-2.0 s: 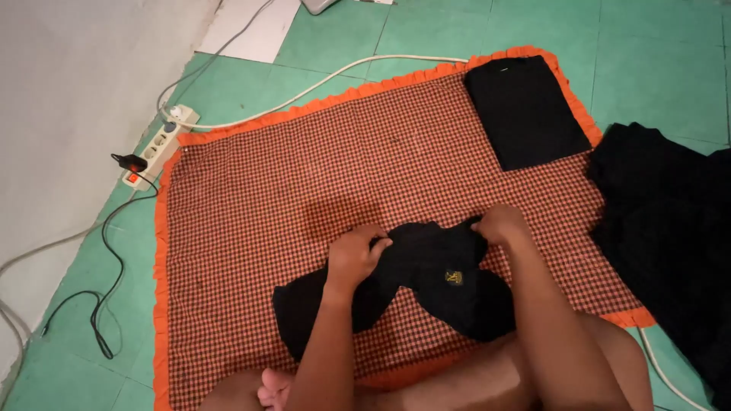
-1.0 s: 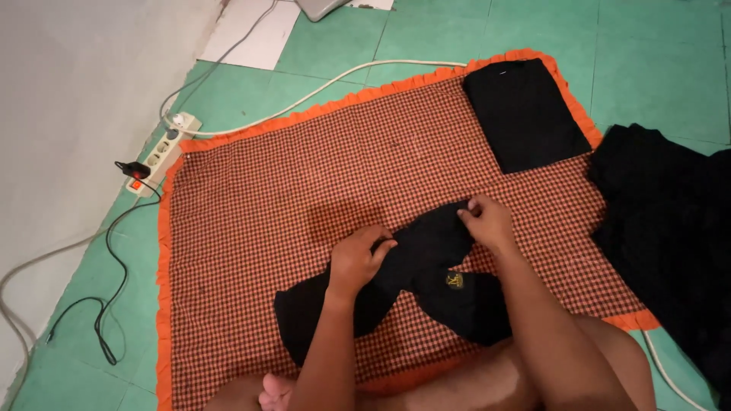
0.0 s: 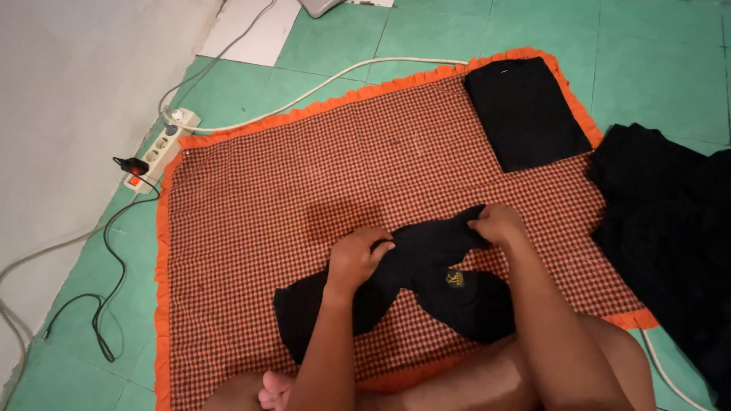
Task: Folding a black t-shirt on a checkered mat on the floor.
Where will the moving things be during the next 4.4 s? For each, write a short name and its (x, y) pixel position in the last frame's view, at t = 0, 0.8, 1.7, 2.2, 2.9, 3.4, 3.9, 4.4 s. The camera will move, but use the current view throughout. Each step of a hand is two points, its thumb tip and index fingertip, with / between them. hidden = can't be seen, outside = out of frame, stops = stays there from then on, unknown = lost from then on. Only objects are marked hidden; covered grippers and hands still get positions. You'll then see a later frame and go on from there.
left hand: (394, 243)/(391, 236) (385, 231)/(383, 223) (380, 229)/(377, 221) (377, 227)/(374, 221) (377, 228)/(368, 222) (367, 224)/(361, 219) (370, 230)/(366, 221) (372, 231)/(369, 222)
right hand: (470, 224)/(482, 221) (492, 188)/(488, 186) (467, 226)/(460, 210) (477, 199)/(472, 190) (507, 172)/(505, 163) (527, 168)/(526, 161) (519, 185)/(523, 183) (417, 232)/(415, 213)

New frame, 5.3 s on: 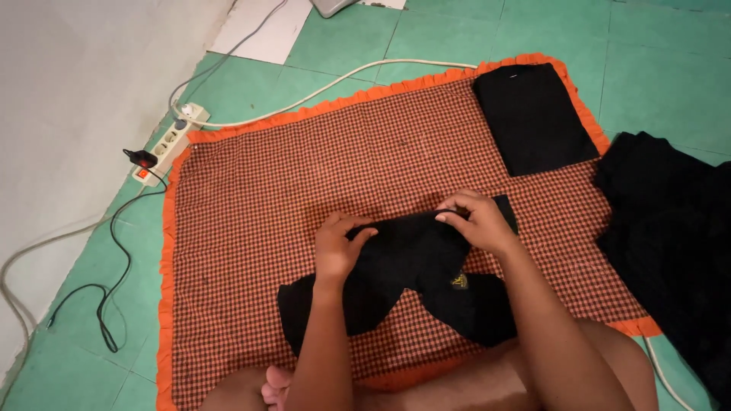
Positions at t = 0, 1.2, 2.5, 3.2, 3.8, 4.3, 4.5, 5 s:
black t-shirt with yellow logo: (411, 260) (409, 262) (468, 229) (438, 232) (439, 225) stops
left hand: (376, 229)/(371, 219) (376, 231)/(369, 228) (423, 232)/(417, 222) (408, 258)/(395, 250) (399, 250)/(390, 247) (392, 267)/(366, 276) (391, 244)/(377, 250) (379, 230)/(377, 223)
right hand: (439, 215)/(439, 209) (431, 219)/(435, 212) (485, 180)/(481, 165) (419, 196)/(433, 177) (418, 163)/(413, 159) (433, 173)/(430, 162) (432, 169)/(429, 163) (436, 138)/(428, 134)

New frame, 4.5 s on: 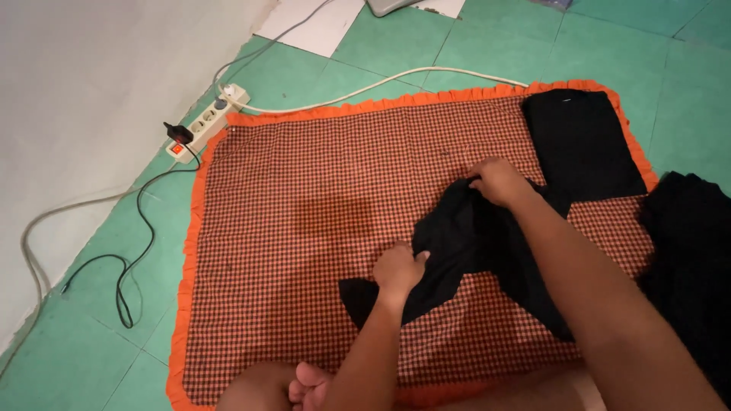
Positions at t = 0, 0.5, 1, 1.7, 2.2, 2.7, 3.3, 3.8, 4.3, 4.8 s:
black t-shirt with yellow logo: (477, 242) (482, 238) (492, 234) (501, 233) (512, 254) (533, 247) (404, 228) (340, 216) (338, 216) (356, 212)
left hand: (427, 254)/(410, 258) (418, 239)/(415, 231) (436, 228)/(436, 222) (453, 246)/(447, 244) (489, 285)/(484, 283) (520, 273)/(509, 266) (323, 243)/(325, 248) (271, 237)/(268, 239) (273, 248)/(265, 250) (283, 248)/(278, 252)
right hand: (473, 183)/(470, 176) (486, 153)/(479, 148) (514, 149)/(499, 145) (500, 143)/(498, 137) (524, 183)/(523, 176) (543, 127)/(538, 120) (362, 116)/(360, 112) (276, 126)/(272, 125) (272, 150)/(264, 135) (349, 292)/(354, 273)

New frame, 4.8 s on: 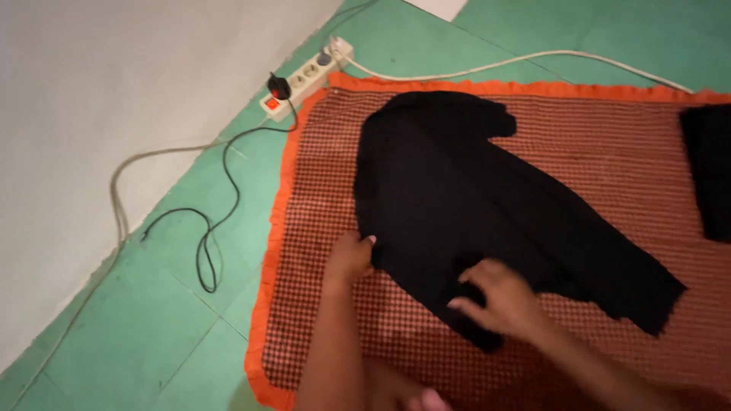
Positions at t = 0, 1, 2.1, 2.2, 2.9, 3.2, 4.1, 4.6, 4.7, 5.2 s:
black t-shirt with yellow logo: (468, 211) (473, 221) (470, 207) (473, 194) (443, 215) (439, 218) (469, 217) (471, 216) (471, 216) (475, 222)
left hand: (381, 237)/(367, 238) (369, 250)/(361, 255) (369, 230)/(359, 230) (370, 230)/(361, 231) (346, 217)/(343, 216) (350, 224)/(340, 224) (369, 250)/(364, 250) (378, 264)/(364, 264) (379, 263)/(364, 260) (382, 280)/(377, 277)
right hand: (455, 302)/(461, 281) (419, 331)/(426, 306) (399, 219)/(399, 215) (387, 181)/(386, 175) (356, 125)/(351, 123) (352, 136)/(346, 126) (437, 306)/(454, 281) (438, 308)/(454, 290) (437, 304)/(446, 293) (437, 309)/(441, 295)

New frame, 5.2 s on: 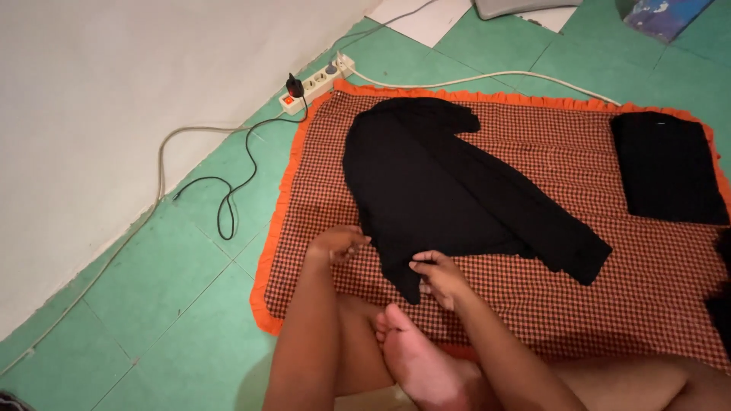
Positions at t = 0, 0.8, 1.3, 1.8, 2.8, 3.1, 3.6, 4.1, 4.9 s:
left hand: (368, 241)/(364, 240) (362, 249)/(357, 248) (371, 251)/(364, 243) (362, 266)/(351, 254) (348, 273)/(340, 280) (388, 214)/(378, 193) (372, 208)/(342, 192) (442, 252)/(422, 244) (439, 265)/(434, 256)
right hand: (411, 265)/(416, 257) (416, 283)/(414, 265) (416, 284)/(414, 260) (420, 285)/(416, 261) (424, 305)/(424, 293) (417, 266)/(423, 246) (402, 290)/(400, 251) (561, 268)/(580, 234) (580, 180)/(596, 172)

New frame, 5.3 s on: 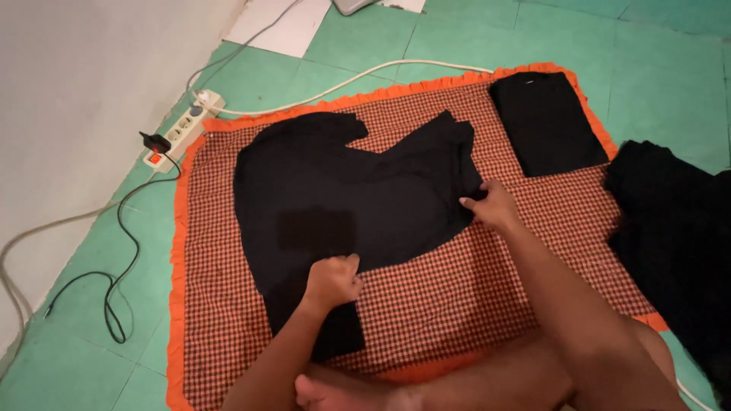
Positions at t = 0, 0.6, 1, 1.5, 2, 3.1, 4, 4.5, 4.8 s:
black t-shirt with yellow logo: (348, 208) (350, 206) (351, 206) (358, 216) (356, 223) (348, 210) (354, 210) stops
left hand: (354, 280)/(349, 273) (359, 289)/(358, 278) (348, 274)/(347, 263) (369, 265)/(356, 226) (381, 322)/(368, 296) (363, 281)/(374, 270) (372, 285)/(371, 275) (369, 284)/(368, 276) (365, 287)/(369, 275)
right hand: (465, 199)/(484, 188) (512, 177)/(521, 177) (466, 251)/(442, 231) (460, 251)/(439, 218) (452, 255)/(441, 218) (474, 234)/(471, 230) (496, 184)/(516, 206) (485, 188)/(497, 198) (513, 206)/(511, 196)

